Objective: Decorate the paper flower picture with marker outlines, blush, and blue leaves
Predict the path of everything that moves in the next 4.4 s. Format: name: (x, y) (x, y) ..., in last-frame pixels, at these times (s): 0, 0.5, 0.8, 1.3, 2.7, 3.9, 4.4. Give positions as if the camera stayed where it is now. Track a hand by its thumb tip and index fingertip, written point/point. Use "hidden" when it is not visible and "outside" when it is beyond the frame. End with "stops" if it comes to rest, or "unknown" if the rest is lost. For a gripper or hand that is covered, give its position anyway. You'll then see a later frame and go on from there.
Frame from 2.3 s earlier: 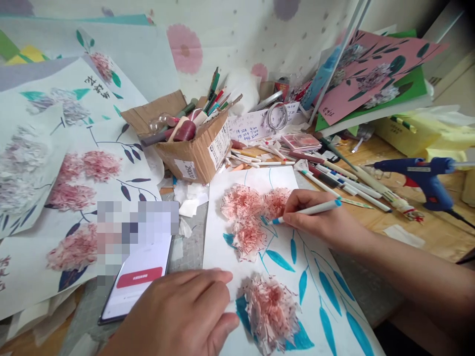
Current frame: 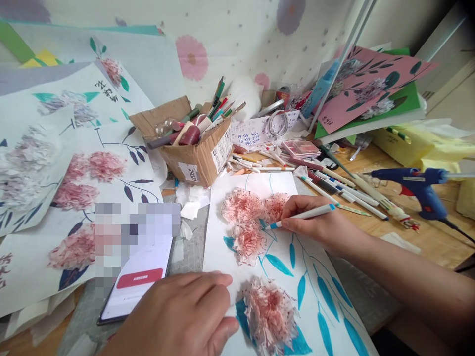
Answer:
right hand: (280, 223)/(286, 225) (282, 223)/(289, 226) (285, 224)/(290, 226) (285, 221)/(290, 224) (291, 223)/(296, 227) (288, 222)/(295, 227) (287, 222)/(293, 227)

